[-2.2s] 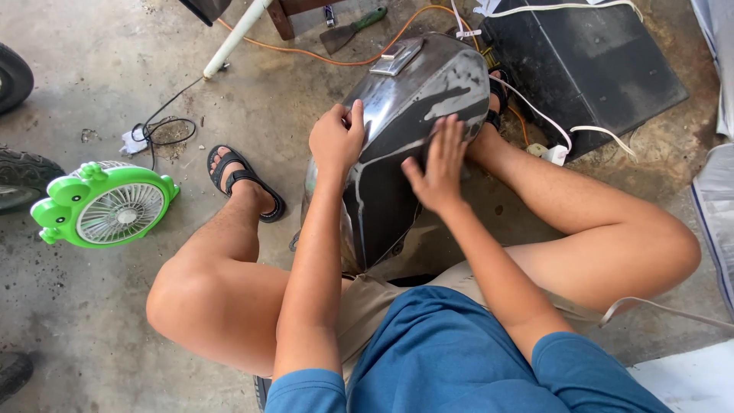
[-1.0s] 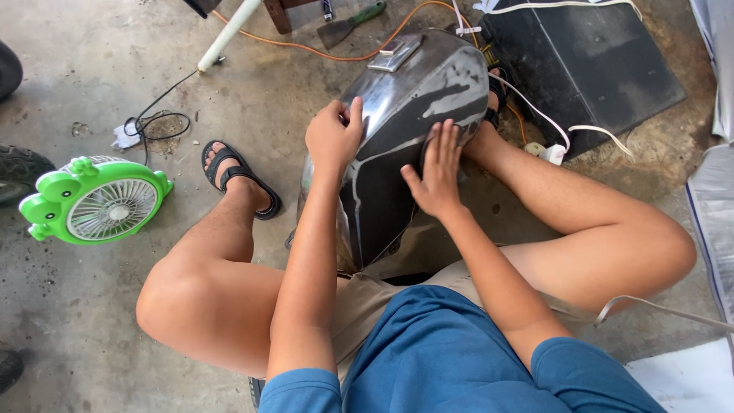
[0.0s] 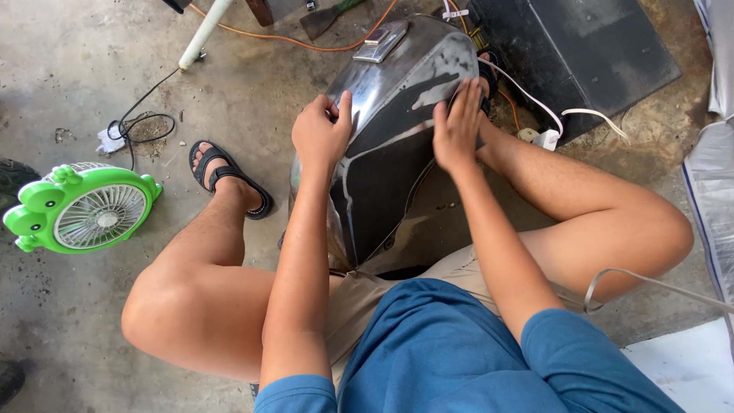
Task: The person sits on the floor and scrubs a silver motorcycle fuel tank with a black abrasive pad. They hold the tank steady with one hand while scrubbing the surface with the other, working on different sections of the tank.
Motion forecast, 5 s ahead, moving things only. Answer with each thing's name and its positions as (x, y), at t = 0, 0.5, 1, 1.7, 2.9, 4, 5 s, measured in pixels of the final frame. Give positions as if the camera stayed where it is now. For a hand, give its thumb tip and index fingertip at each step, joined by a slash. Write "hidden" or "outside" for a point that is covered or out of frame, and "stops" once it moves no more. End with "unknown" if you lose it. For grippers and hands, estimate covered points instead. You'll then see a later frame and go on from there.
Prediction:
dark gray abrasive pad: (461, 108) (428, 145) (443, 130) (442, 131) (404, 176) stops
right hand: (432, 108)/(460, 81) (404, 144)/(440, 111) (419, 126)/(455, 99) (411, 133)/(449, 103) (361, 192)/(390, 143) stops

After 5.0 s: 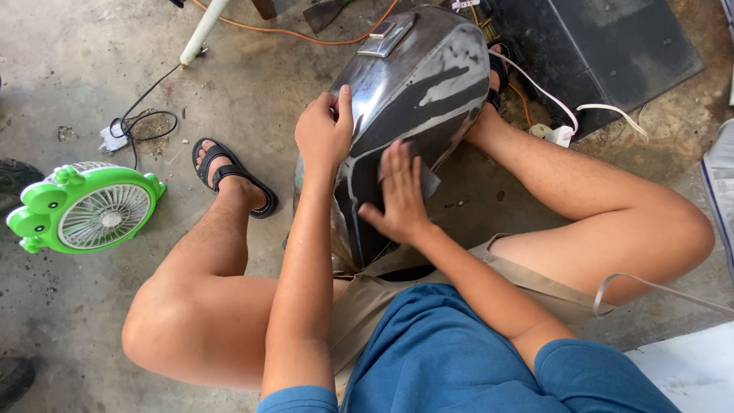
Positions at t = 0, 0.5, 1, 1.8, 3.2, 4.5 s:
dark gray abrasive pad: (412, 176) (433, 150) (453, 126) (406, 166) (425, 148) (443, 151)
right hand: (366, 198)/(393, 143) (383, 169)/(410, 122) (411, 143)/(441, 103) (355, 209)/(374, 147) (373, 182)/(390, 128) (391, 168)/(426, 121)

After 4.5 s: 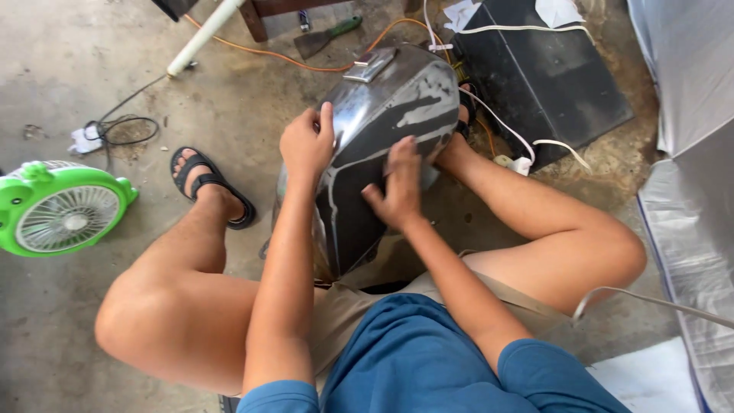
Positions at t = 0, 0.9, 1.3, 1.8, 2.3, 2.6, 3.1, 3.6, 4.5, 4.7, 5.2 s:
dark gray abrasive pad: (414, 170) (423, 159) (415, 170) (391, 195) (396, 189) (411, 179) (399, 189) (430, 159) (417, 172) (431, 163) (423, 161)
right hand: (367, 184)/(400, 143) (391, 163)/(422, 139) (379, 175)/(413, 149) (347, 205)/(382, 165) (353, 196)/(388, 161) (364, 180)/(405, 152) (354, 186)/(395, 155) (399, 148)/(434, 137) (386, 169)/(421, 146) (400, 155)/(433, 135) (369, 172)/(408, 137)

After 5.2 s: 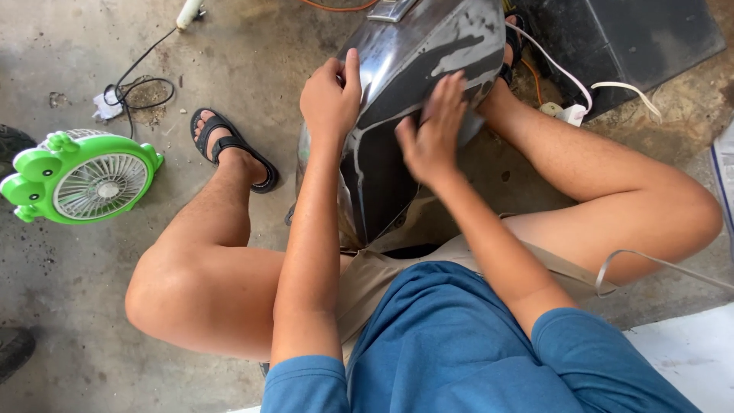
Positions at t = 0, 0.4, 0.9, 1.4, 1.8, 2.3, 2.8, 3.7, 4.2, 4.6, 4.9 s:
dark gray abrasive pad: (454, 115) (414, 148) (431, 134) (451, 125) (445, 128) (437, 133) (445, 125) (431, 136) (429, 133) (435, 127) (418, 146)
left hand: (350, 58)/(346, 90) (349, 55)/(346, 87) (349, 58)/(346, 89) (346, 59)/(344, 87) (502, 131)/(504, 121) unknown
right hand: (393, 129)/(438, 86) (356, 181)/(391, 126) (378, 148)/(416, 104) (406, 119)/(447, 87) (406, 147)/(442, 108) (377, 151)/(425, 103) (388, 133)/(434, 88) (378, 147)/(419, 100) (375, 152)/(415, 102) (377, 150)/(415, 100) (361, 170)/(399, 115)

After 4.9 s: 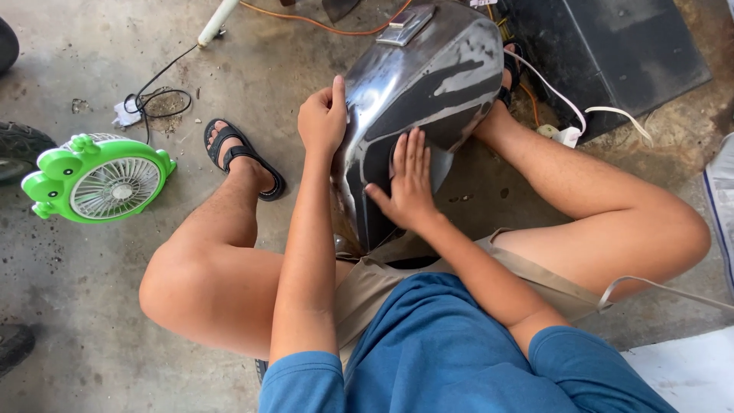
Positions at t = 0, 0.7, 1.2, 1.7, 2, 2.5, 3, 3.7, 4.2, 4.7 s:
dark gray abrasive pad: (423, 162) (414, 171) (427, 145) (402, 178) (408, 166) (395, 180) (427, 160) (447, 160) (427, 174) (427, 172)
left hand: (335, 77)/(337, 118) (341, 83)/(345, 114) (341, 85)/(344, 117) (342, 83)/(344, 118) (342, 84)/(346, 115) (337, 83)/(342, 113) (339, 84)/(342, 118) (330, 82)/(333, 117) (323, 78)/(327, 111) (319, 74)/(325, 108)
right hand: (368, 182)/(406, 132) (363, 196)/(393, 146) (369, 177)/(397, 128) (351, 212)/(372, 153) (353, 202)/(377, 146) (349, 219)/(364, 161) (372, 183)/(405, 141) (392, 167)/(430, 136) (378, 188)/(412, 149) (384, 183)/(414, 146)

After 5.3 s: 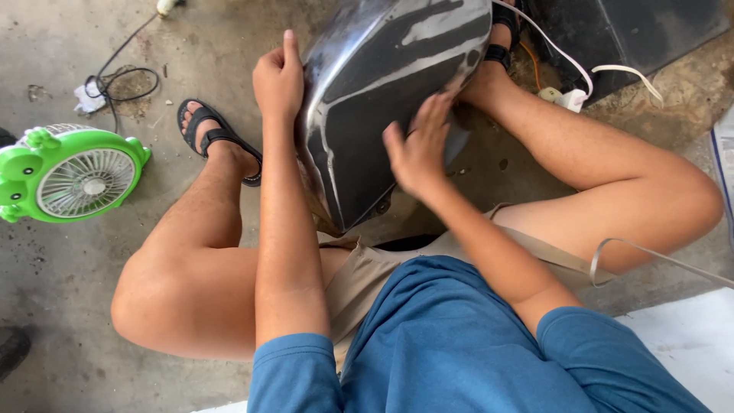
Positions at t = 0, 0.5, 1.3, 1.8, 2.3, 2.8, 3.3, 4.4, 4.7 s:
dark gray abrasive pad: (440, 130) (441, 117) (472, 92) (436, 119) (451, 98) (411, 127) (427, 100) (398, 114) (410, 96)
left hand: (289, 37)/(300, 78) (292, 39)/(302, 79) (304, 44)/(311, 78) stops
right hand: (394, 125)/(438, 97) (388, 116)/(432, 82) (416, 80)/(464, 53) (382, 119)/(427, 81) (392, 101)/(433, 65) (352, 146)/(394, 93) (361, 125)/(399, 74) (331, 157)/(356, 96) (342, 139)/(364, 80)

